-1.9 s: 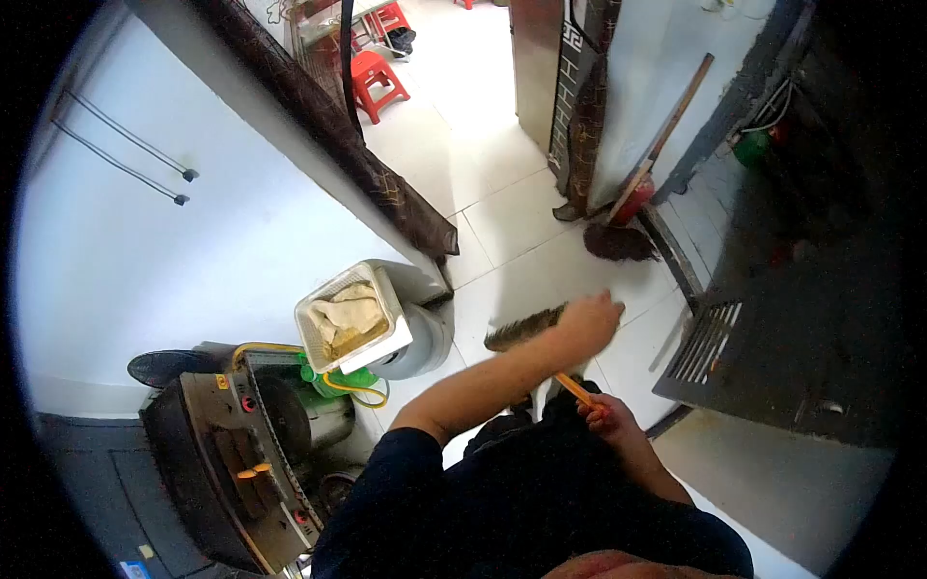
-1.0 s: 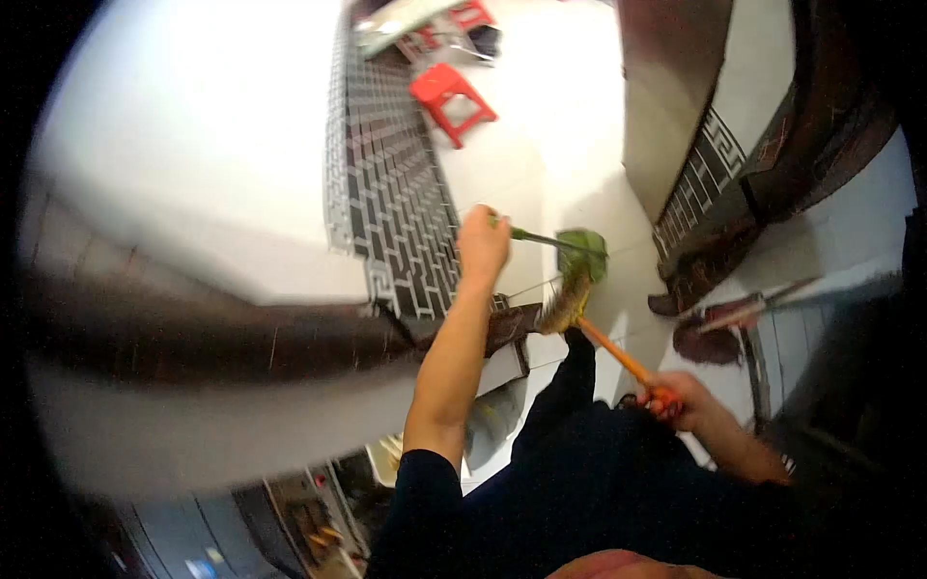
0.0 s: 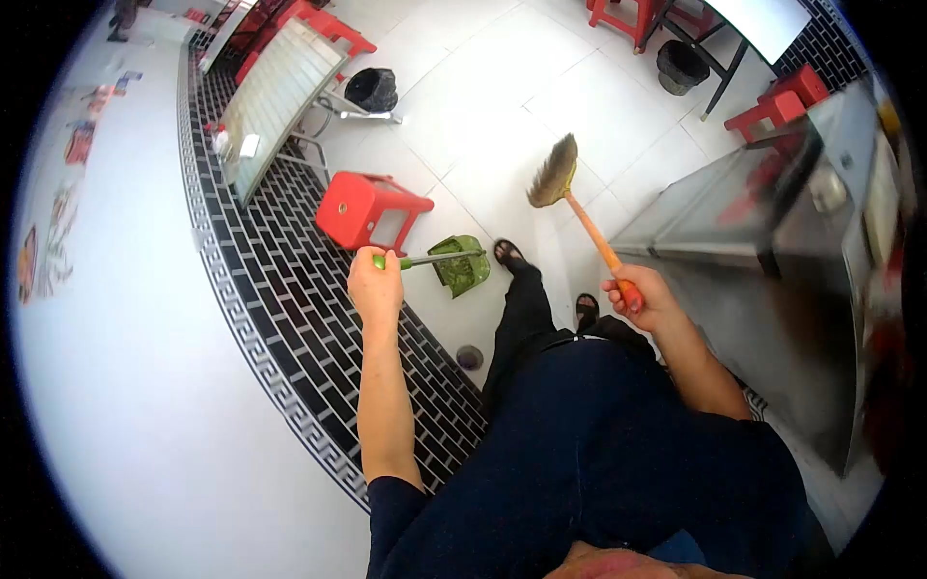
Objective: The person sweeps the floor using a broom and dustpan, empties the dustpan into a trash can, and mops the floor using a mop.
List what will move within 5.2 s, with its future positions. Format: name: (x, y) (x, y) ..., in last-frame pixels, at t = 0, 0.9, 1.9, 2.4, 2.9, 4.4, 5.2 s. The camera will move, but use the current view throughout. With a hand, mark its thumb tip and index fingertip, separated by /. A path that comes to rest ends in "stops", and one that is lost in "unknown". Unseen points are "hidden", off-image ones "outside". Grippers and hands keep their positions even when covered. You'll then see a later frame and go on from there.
broom with orange handle: (578, 213) (589, 59) outside outside outside outside outside
green long-handled dustpan: (459, 265) outside outside outside outside outside outside
left hand: (389, 252)/(380, 255) outside outside outside outside outside outside
right hand: (614, 272)/(611, 277) (564, 61)/(569, 58) outside outside outside outside outside

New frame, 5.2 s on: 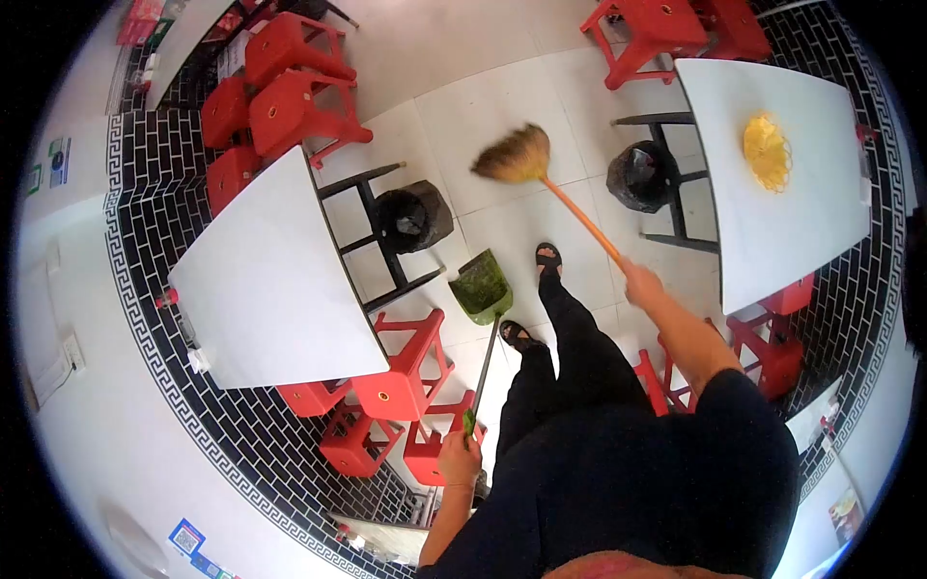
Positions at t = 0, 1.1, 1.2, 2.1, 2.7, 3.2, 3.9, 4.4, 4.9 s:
broom with orange handle: (562, 198) (616, 133) (614, 171) (708, 382) (748, 315) (706, 389) (758, 345) (699, 396) (735, 403)
green long-handled dustpan: (481, 288) (506, 285) (508, 291) (605, 385) (663, 354) (653, 379) (655, 354) (661, 381) (629, 379)
left hand: (471, 438)/(466, 434) (478, 437)/(467, 437) (476, 437)/(464, 434) (530, 465)/(521, 459) (603, 443)/(591, 437) (584, 440)/(575, 437) (588, 437)/(576, 432) (602, 437)/(589, 435) (574, 429)/(560, 429)
right hand: (632, 282)/(622, 257) (634, 217)/(629, 206) (636, 262)/(632, 246) (684, 460)/(693, 444) (727, 356)/(726, 350) (682, 442)/(689, 427) (730, 385)/(734, 376) (667, 447)/(671, 435) (704, 440)/(712, 429)

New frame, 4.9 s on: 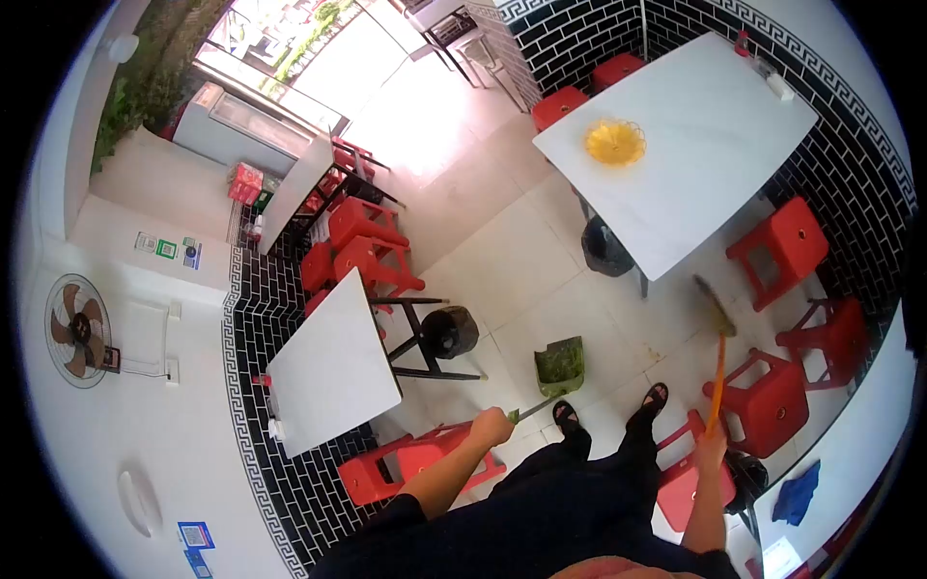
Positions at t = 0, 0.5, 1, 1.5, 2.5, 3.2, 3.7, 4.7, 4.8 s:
broom with orange handle: (720, 359) (679, 374) (674, 393) (607, 406) (625, 409) (630, 397) (664, 426) (583, 411) (593, 414)
green long-handled dustpan: (559, 368) (576, 364) (562, 373) (527, 385) (523, 396) (521, 424) (554, 426) (530, 384) (532, 385)
left hand: (509, 421)/(498, 426) (509, 420)/(502, 421) (485, 432)/(477, 431) (459, 437)/(453, 436) (446, 448)/(442, 446) (438, 482)/(433, 477) (460, 459)/(454, 454) (469, 383)/(472, 380) (474, 379)/(477, 378)
right hand: (699, 421)/(710, 406) (671, 436)/(670, 429) (653, 476)/(665, 461) (585, 445)/(590, 440) (633, 482)/(638, 463) (666, 451)/(668, 443) (652, 522)/(666, 506) (539, 475)/(554, 468) (552, 481)/(571, 472)

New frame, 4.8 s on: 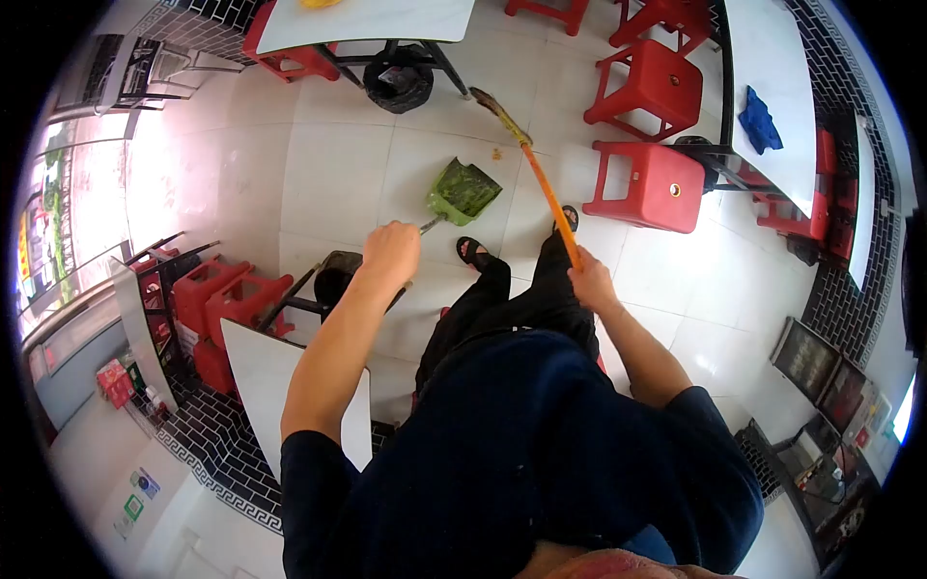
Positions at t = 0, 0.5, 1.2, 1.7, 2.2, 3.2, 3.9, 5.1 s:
broom with orange handle: (540, 178) (525, 189) (530, 210) (527, 217) (518, 207) (487, 203) (463, 242) (402, 194)
green long-handled dustpan: (462, 193) (485, 181) (482, 188) (473, 193) (458, 201) (413, 230) (388, 246) (369, 262)
left hand: (403, 247)/(404, 245) (434, 197)/(434, 197) (433, 218)/(433, 215) (425, 224)/(423, 225) (411, 244)/(410, 243) (356, 307)/(355, 305) (342, 314)/(343, 313) (334, 352)/(333, 350)
right hand: (574, 270)/(579, 245) (580, 256)/(573, 240) (603, 287)/(596, 267) (590, 288)/(584, 266) (579, 276)/(574, 258) (578, 284)/(571, 259) (555, 315)/(549, 291) (475, 243)/(466, 225)

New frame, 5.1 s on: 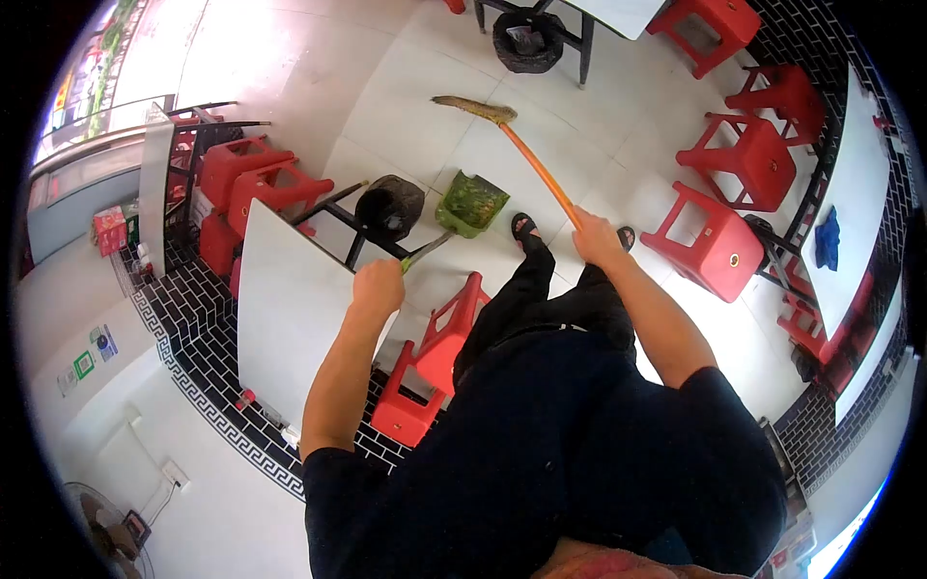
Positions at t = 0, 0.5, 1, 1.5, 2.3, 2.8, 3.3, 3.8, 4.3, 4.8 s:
broom with orange handle: (526, 152) (511, 189) (454, 119) (504, 205) (523, 210) (544, 224) (572, 207) (619, 206) (633, 206) (645, 199)
green long-handled dustpan: (471, 204) (448, 206) (429, 200) (426, 223) (456, 243) (474, 213) stops
red plastic stool: (710, 243) (710, 243) (710, 243) (710, 243) (710, 243) (710, 243) (710, 243) (726, 249) (742, 245) (739, 244)
left hand: (393, 281)/(392, 278) (384, 276)/(384, 277) (389, 271)/(389, 273) (381, 286)/(383, 287) (398, 318)/(383, 316) (426, 293)/(418, 290) (566, 236)/(567, 243) (616, 248)/(614, 251) (632, 246)/(629, 249) (645, 249)/(638, 249)
right hand: (577, 231)/(574, 210) (601, 259)/(592, 234) (501, 158)/(502, 148) (600, 266)/(593, 244) (573, 291)/(567, 270) (561, 289)/(562, 288) (677, 271)/(678, 264) (736, 270)/(745, 251) (720, 233)/(728, 232) (738, 272)/(746, 251)

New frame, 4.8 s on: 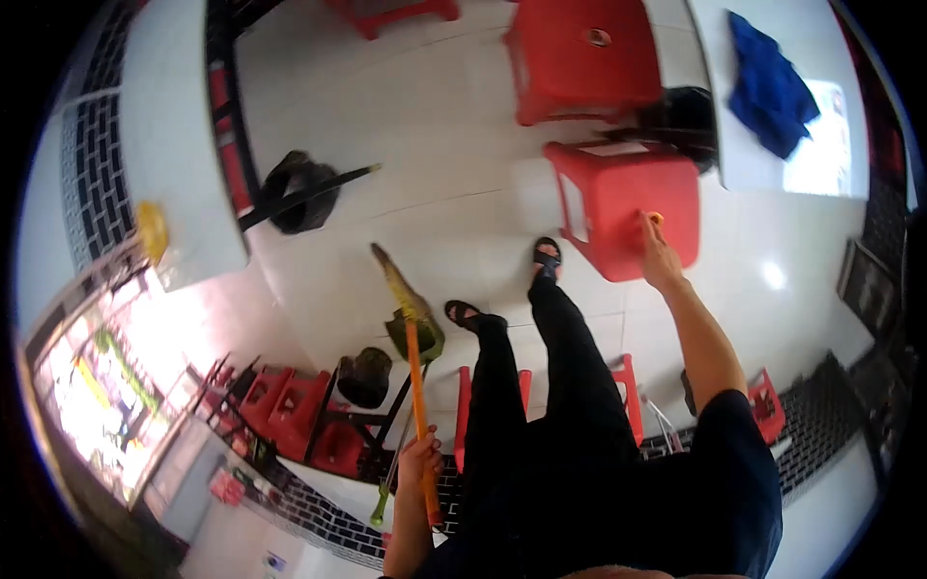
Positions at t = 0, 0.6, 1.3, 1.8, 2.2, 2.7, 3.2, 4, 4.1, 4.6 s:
broom with orange handle: (414, 359) (368, 391) (326, 372) (337, 329) (336, 300) (340, 288) (332, 275) (352, 274) (355, 275) (323, 311)
red plastic stool: (632, 208) (559, 234) (396, 114) (406, 90) (410, 98) stops
red plastic stool: (582, 58) (582, 58) (582, 58) (582, 58) (582, 58) (578, 58) (562, 59) (545, 71) stops
red plastic stool: (394, 13) (394, 13) (394, 13) (394, 13) (394, 13) (394, 13) (394, 13) outside outside outside
left hand: (426, 435)/(431, 427) (386, 443)/(393, 439) (354, 440)/(360, 438) (355, 408)/(364, 405) (350, 391)/(361, 389) (343, 373)/(353, 371) (338, 362)/(349, 360) (353, 352)/(364, 351) (355, 361)/(367, 364) (341, 362)/(353, 367)
right hand: (652, 256)/(647, 212) (548, 272)/(541, 206) (359, 145)/(348, 86) (365, 102)/(352, 58) (472, 31)/(488, 2) (549, 35)/outside (535, 32)/outside outside outside (364, 268)/(383, 271)

